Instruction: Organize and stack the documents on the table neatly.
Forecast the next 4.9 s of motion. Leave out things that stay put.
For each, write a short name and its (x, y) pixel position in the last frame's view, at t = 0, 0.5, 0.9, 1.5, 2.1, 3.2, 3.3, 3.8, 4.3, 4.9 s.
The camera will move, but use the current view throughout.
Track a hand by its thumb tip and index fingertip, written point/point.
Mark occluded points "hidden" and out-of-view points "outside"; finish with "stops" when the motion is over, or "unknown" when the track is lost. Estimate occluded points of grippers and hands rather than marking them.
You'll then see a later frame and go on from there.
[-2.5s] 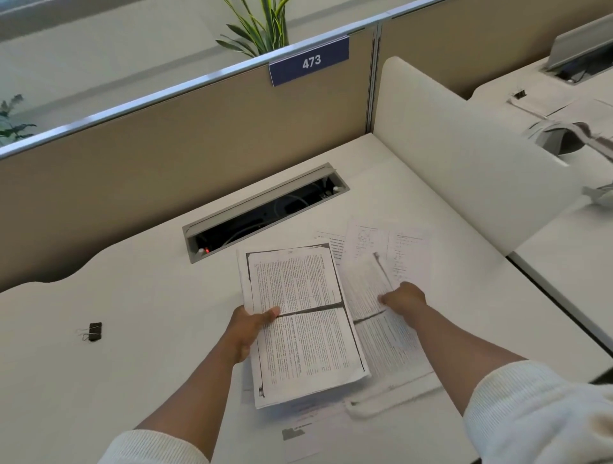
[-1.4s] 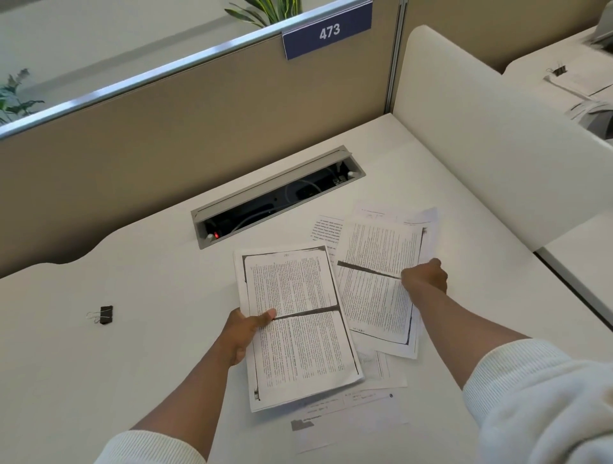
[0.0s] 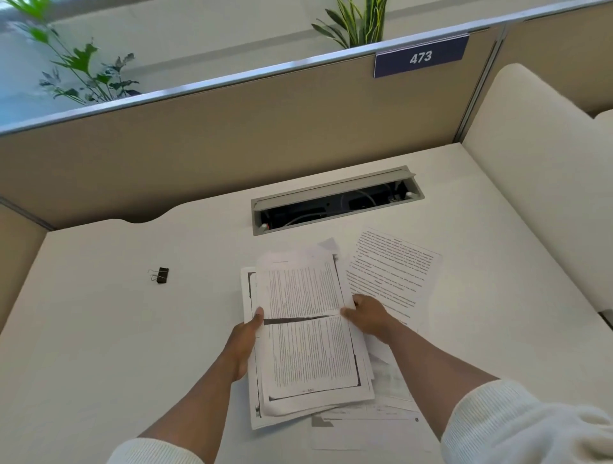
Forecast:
stack of documents: (305, 344) (302, 341) (301, 338) (301, 339) (299, 342) (295, 343) (296, 343) (295, 343) (297, 342) (286, 347)
photocopied book pages with black border: (306, 327) (301, 332) (301, 334) (299, 334) (297, 337) hidden hidden hidden hidden hidden
printed text sheet: (388, 282) (388, 282) (385, 285) (387, 288) (400, 254) (295, 334) (295, 334) (293, 341) (295, 339) (284, 345)
photocopied sheet with gray smudge: (388, 378) (388, 378) (388, 378) (388, 378) (388, 378) (388, 378) (388, 378) (373, 333) (371, 330) (371, 258)
left hand: (261, 309)/(274, 319) (280, 319)/(276, 315) (278, 318)/(273, 314) (277, 319)/(271, 316) (275, 322)/(269, 320) (268, 310)/(271, 320) (273, 322)/(270, 323) (270, 330)/(270, 324) (271, 330)/(271, 324) (259, 332)/(260, 326)
right hand: (342, 307)/(343, 310) (333, 297)/(348, 319) (377, 294)/(408, 294) (380, 306)/(434, 303) (425, 281)/(440, 273) (335, 333)/(340, 329) (329, 331)/(335, 327) (392, 321)/(422, 319) (379, 316)/(415, 324) (407, 256)/(410, 253)

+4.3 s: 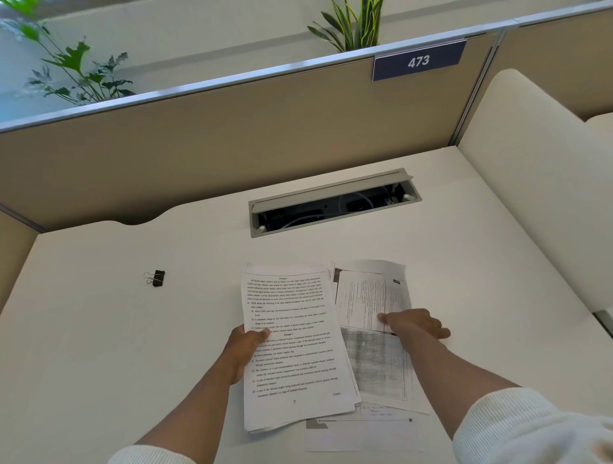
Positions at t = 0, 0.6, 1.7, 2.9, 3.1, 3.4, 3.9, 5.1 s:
stack of documents: (297, 345) (286, 350) (277, 358) (284, 350) (275, 344) (254, 333) (248, 331) (267, 356)
printed text sheet: (295, 342) (284, 348) (269, 364) hidden hidden hidden hidden hidden
photocopied sheet with gray smudge: (375, 333) (376, 262) (315, 307) (272, 348) (262, 343) (238, 333) (224, 322) (243, 348)
handwritten math sheets: (364, 430) (364, 430) (364, 430) (351, 370) (346, 372) (338, 368) (313, 338) (331, 249)
left hand: (270, 333)/(270, 328) (258, 335)/(259, 329) (253, 339)/(255, 332) (254, 335)/(251, 326) (247, 330)/(246, 322) (231, 324)/(237, 315) (226, 322)/(231, 311) (236, 341)/(237, 337)
right hand: (378, 318)/(414, 326) (407, 258)/(410, 255) (351, 286)/(357, 278) (356, 324)/(400, 319) (358, 322)/(399, 321) (358, 315)/(375, 315) (333, 318)/(374, 314) (369, 233)/(382, 243)

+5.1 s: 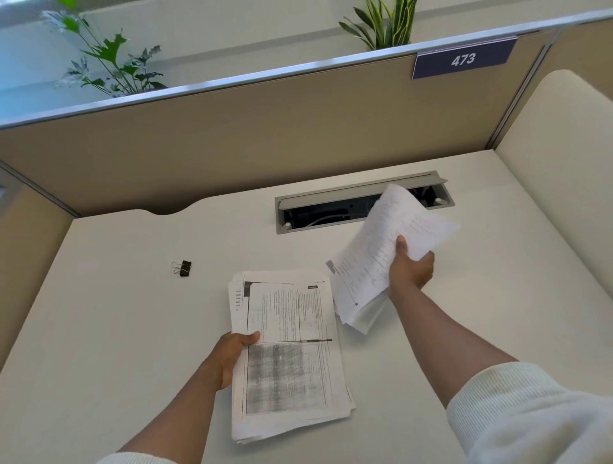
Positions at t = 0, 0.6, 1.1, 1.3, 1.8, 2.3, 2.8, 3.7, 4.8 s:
stack of documents: (289, 354) (292, 352) (296, 369) (294, 367) (307, 343) (301, 324) (294, 282) (291, 267) (295, 276)
photocopied sheet with gray smudge: (290, 349) (291, 346) (292, 375) (289, 375) hidden hidden hidden hidden hidden
handwritten math sheets: (383, 254) (334, 265) (319, 263) (315, 290) (316, 341) hidden hidden hidden hidden
left hand: (260, 336)/(260, 332) (264, 335)/(263, 327) (266, 332)/(262, 329) (267, 335)/(268, 331) (275, 318)/(275, 320) (275, 315)/(278, 305) (277, 283)/(272, 271) (227, 214)/(241, 236) (240, 219)/(213, 215)
right hand: (402, 237)/(414, 248) (345, 238)/(326, 239) (353, 229)/(333, 232) (329, 277)/(325, 266) (338, 318)/(343, 300) (325, 302)/(341, 295) (316, 283)/(316, 269) (308, 246)/(314, 232) (314, 274)/(318, 263)

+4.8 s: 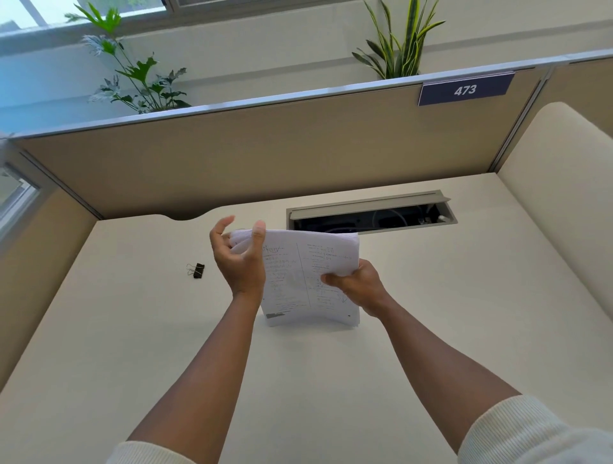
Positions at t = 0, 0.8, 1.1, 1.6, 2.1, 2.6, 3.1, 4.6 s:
stack of documents: (305, 277) (307, 286) (308, 287) (307, 290) (307, 298) (309, 295) (309, 294) (303, 313)
left hand: (259, 221)/(234, 217) (276, 241)/(241, 230) (284, 276)/(270, 256) (284, 285)/(277, 272) (285, 294)/(276, 281) (239, 250)/(252, 251) (240, 239)/(256, 237) (242, 257)/(252, 274)
right hand: (322, 277)/(326, 268) (320, 274)/(327, 264) (326, 278)/(331, 270) (327, 285)/(332, 277) (330, 300)/(334, 290) (332, 297)/(336, 290) (334, 295)/(335, 287) (328, 312)/(327, 295)

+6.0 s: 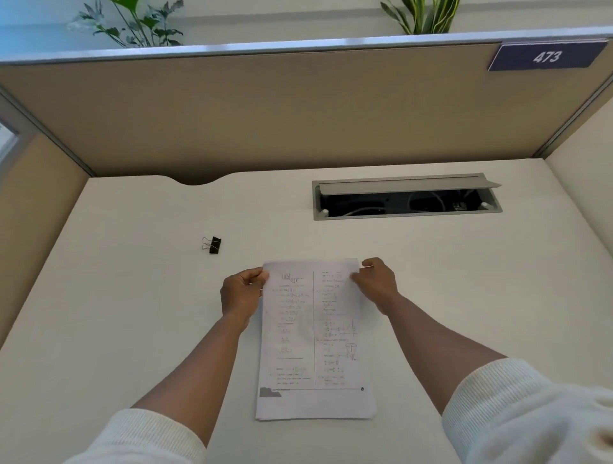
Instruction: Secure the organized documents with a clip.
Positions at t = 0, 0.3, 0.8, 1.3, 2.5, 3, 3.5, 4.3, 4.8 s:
black binder clip: (214, 245) (214, 245) (214, 245) (215, 250) (258, 253) (269, 260) (273, 261) (270, 267) (268, 267)
right hand: (355, 276)/(362, 265) (312, 248)/(315, 242) (225, 241)/(213, 229) (216, 243)/(202, 240) (254, 250)/(255, 238) (270, 255)/(264, 237) (275, 257)/(270, 243) (272, 263)/(266, 249) (270, 262)/(265, 247)

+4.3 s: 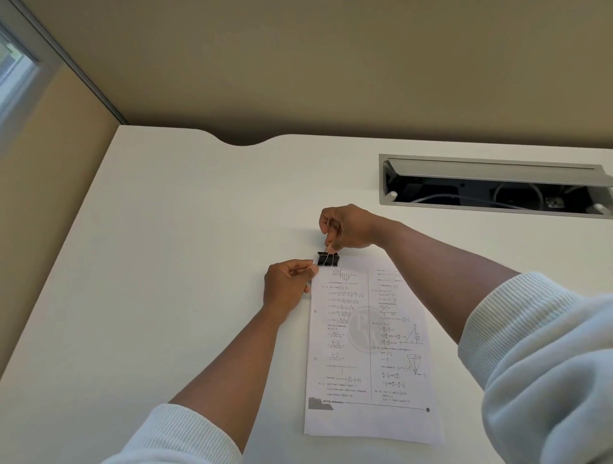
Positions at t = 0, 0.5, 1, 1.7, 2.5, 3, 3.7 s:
stack of documents: (370, 342) (368, 343) (366, 341) (370, 329) (354, 281) (344, 262) (338, 225)
black binder clip: (329, 258) (325, 257) (328, 255) (344, 236) (302, 184) (296, 170) (296, 140)
left hand: (315, 266)/(312, 263) (315, 266)/(312, 263) (316, 266)/(312, 265) (347, 306)/(345, 298) (327, 266)/(323, 256) (321, 245)/(318, 234) (313, 207)/(312, 201)
right hand: (332, 254)/(327, 236) (330, 252)/(326, 235) (331, 251)/(327, 234) (349, 225)/(349, 210) (416, 223)/(394, 248) (381, 252)/(377, 256) (380, 222)/(378, 217)

